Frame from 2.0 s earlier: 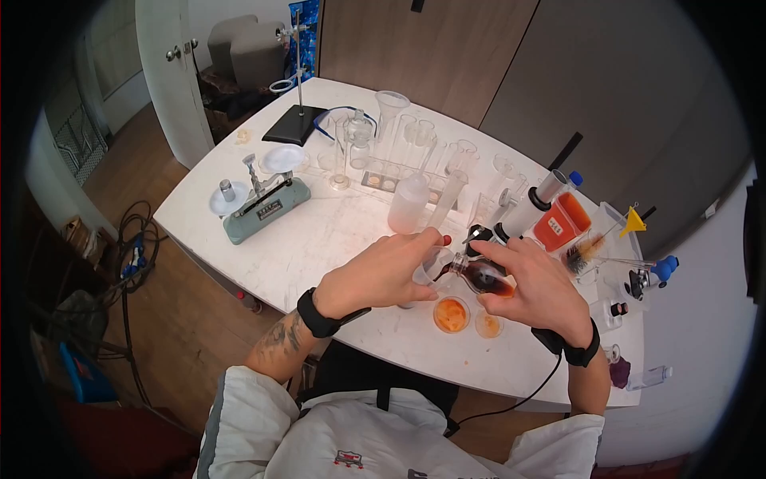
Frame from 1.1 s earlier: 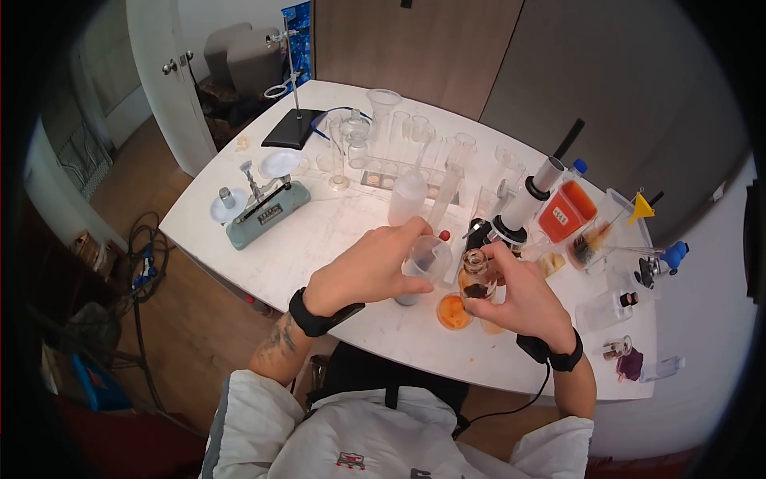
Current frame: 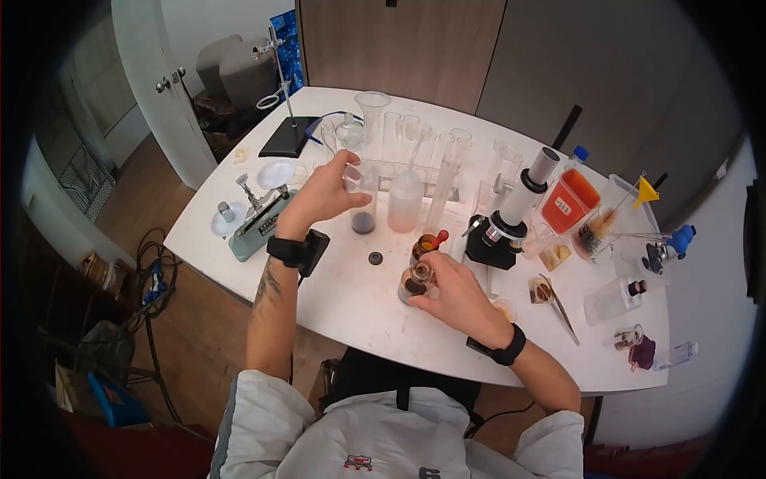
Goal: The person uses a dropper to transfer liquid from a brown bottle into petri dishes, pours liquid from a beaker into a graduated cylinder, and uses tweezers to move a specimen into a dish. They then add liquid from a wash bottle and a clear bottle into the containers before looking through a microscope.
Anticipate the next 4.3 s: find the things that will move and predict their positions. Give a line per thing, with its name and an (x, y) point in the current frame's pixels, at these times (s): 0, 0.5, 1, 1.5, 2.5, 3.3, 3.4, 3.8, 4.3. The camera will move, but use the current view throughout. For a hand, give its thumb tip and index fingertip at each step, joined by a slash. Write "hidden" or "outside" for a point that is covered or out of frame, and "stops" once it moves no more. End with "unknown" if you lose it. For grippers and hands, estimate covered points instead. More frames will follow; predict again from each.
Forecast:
small dark bottle stopper: (375, 257) (375, 257) (375, 257) (377, 258) (419, 261) (421, 266) (422, 266) (421, 266) (413, 262)
left hand: (367, 199)/(354, 163) (372, 206)/(354, 165) (374, 265)/(378, 249) (377, 262)/(384, 250) (411, 274)/(413, 260) (415, 278)/(426, 261) (416, 277)/(426, 260) (416, 275)/(427, 260) (417, 277)/(421, 257)
right hand: (413, 300)/(424, 263) (403, 298)/(427, 259) (493, 280)/(506, 266) (571, 267)/(577, 250) unknown

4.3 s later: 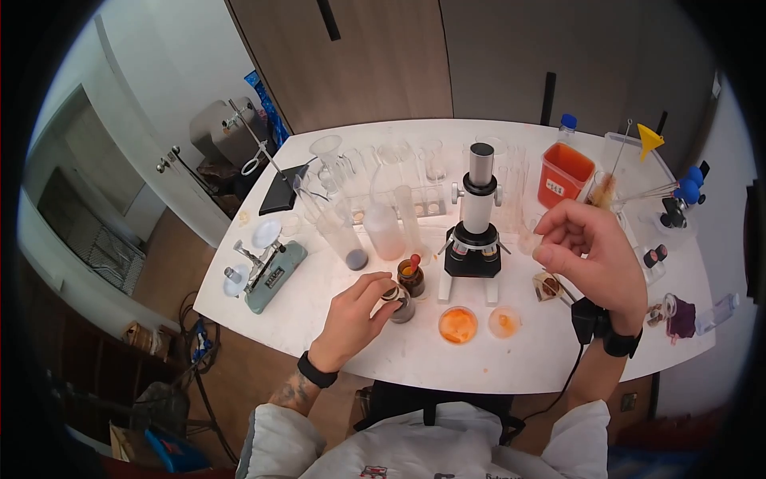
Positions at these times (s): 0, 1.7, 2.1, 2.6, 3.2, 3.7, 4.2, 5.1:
clear glass bottle of dark liquid: (401, 307) (370, 281) stops
small dark bottle stopper: (390, 291) (359, 262) stops
wide plastic graduated cylinder: (341, 237) (320, 196) (337, 191) (333, 202) (312, 205) (288, 257) (323, 283) (337, 277)
narrow plastic graduated cylinder: (408, 218) (408, 218) (408, 218) (408, 217) (395, 197) (376, 302) (381, 314) (389, 311)
left hand: (396, 305)/(392, 286) (336, 205)/(316, 176) (350, 209)/(334, 167) (349, 221)/(329, 180) (328, 219)/(308, 179) (304, 285)/(290, 228) (321, 308)/(325, 257) (322, 286)/(345, 242)

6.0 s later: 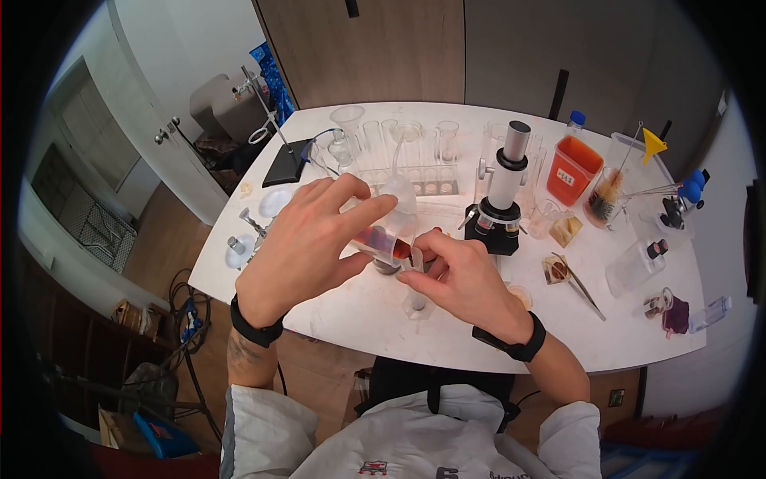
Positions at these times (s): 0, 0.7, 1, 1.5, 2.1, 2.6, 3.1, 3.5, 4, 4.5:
wide plastic graduated cylinder: (381, 244) (328, 205) (308, 221) (322, 246) (369, 260) (322, 241) (336, 212) (359, 207) (352, 198) (352, 198)
narrow plastic graduated cylinder: (416, 284) (421, 272) (428, 244) (436, 155) (430, 199) stops
left hand: (353, 253)/(389, 206) (341, 225)/(322, 175) (318, 223)/(297, 186) (328, 260)/(314, 220) (370, 283)/(366, 226) (321, 262)/(307, 203) (329, 224)/(321, 182) (356, 222)/(345, 183) (345, 225)/(331, 191) (414, 243)/(407, 241)
right hand: (402, 279)/(416, 256) (415, 262)/(426, 241) (428, 228)/(442, 208) (427, 136)/(446, 118) (427, 176)/(435, 163) (428, 187)/(440, 161) (533, 240)/(539, 229) (544, 238)/(547, 236) (532, 240)/(537, 238) (540, 229)/(542, 234)

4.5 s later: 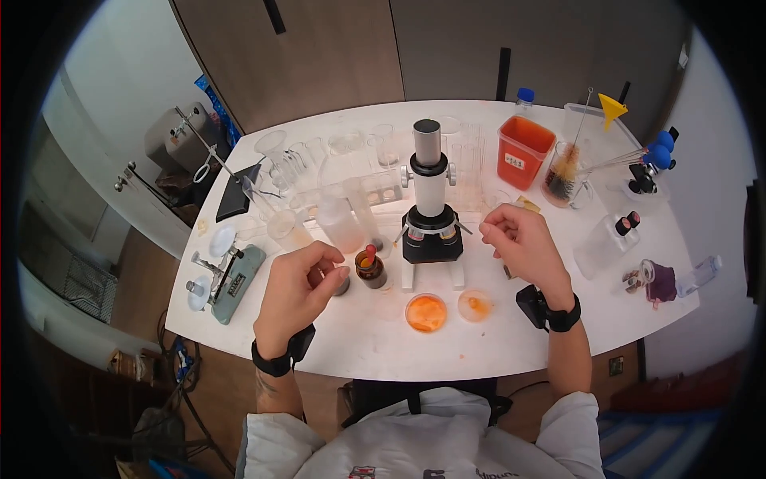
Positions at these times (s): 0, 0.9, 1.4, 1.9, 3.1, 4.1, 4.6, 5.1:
left hand: (342, 269)/(335, 267) (373, 233)/(372, 212) (366, 236)/(363, 214) (359, 236)/(356, 214) (359, 230)/(356, 209) (371, 234)/(367, 209) (410, 245)/(392, 170) (411, 245)/(403, 161)
right hand: (483, 228)/(487, 233) (482, 242)/(487, 243) (459, 322)/(457, 305) (450, 324)/(445, 302) (466, 257)/(468, 236) (457, 276)/(458, 249) (454, 248)/(463, 185) (440, 254)/(444, 153)

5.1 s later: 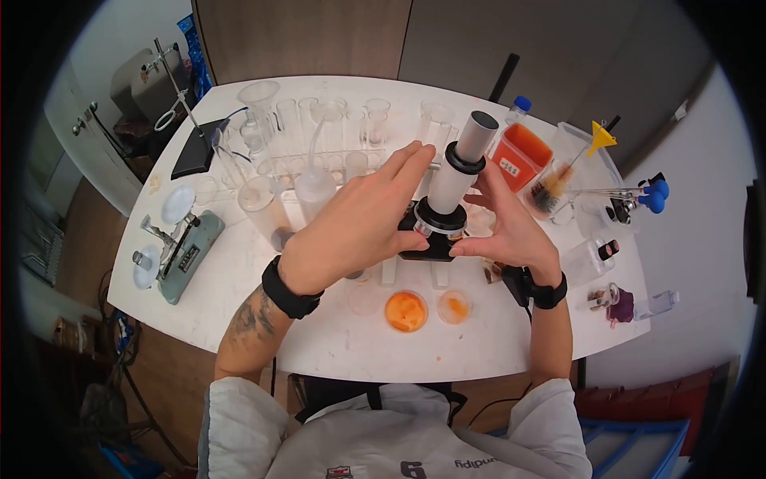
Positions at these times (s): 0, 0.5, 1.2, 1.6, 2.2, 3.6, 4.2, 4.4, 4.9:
left hand: (417, 242)/(430, 148) (411, 227)/(432, 154) (404, 206)/(430, 158) (404, 210)/(431, 157) (411, 248)/(433, 152) (417, 246)/(432, 156) (408, 236)/(435, 152) (404, 230)/(435, 153) (405, 241)/(437, 156)
right hand: (447, 256)/(466, 148) (451, 259)/(467, 149) (448, 259)/(468, 150) (449, 267)/(469, 152) (451, 263)/(471, 151) (460, 252)/(471, 149) (459, 236)/(467, 154) (459, 224)/(466, 154) (455, 218)/(464, 155)

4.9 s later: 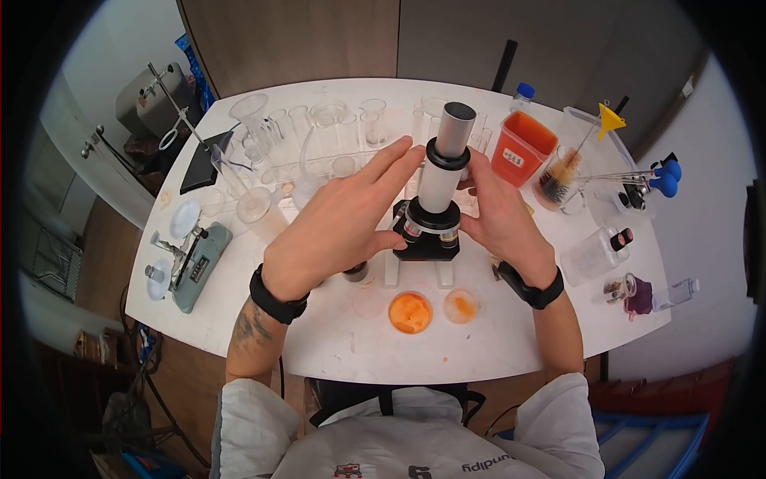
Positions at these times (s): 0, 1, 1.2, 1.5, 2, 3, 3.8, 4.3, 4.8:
left hand: (397, 242)/(421, 153) (358, 207)/(414, 151) (361, 200)/(402, 156) (356, 205)/(357, 200) (350, 213)/(347, 211) (345, 211)/(351, 207) (321, 260)/(322, 257) (319, 229)/(319, 225) (289, 231)/(285, 224)
right hand: (452, 215)/(453, 149) (470, 205)/(455, 144) (472, 204)/(456, 142) (478, 201)/(471, 137) (485, 197)/(497, 203) (521, 223)/(526, 223) (512, 283)/(518, 280) (508, 218)/(517, 226) (504, 220)/(510, 229)

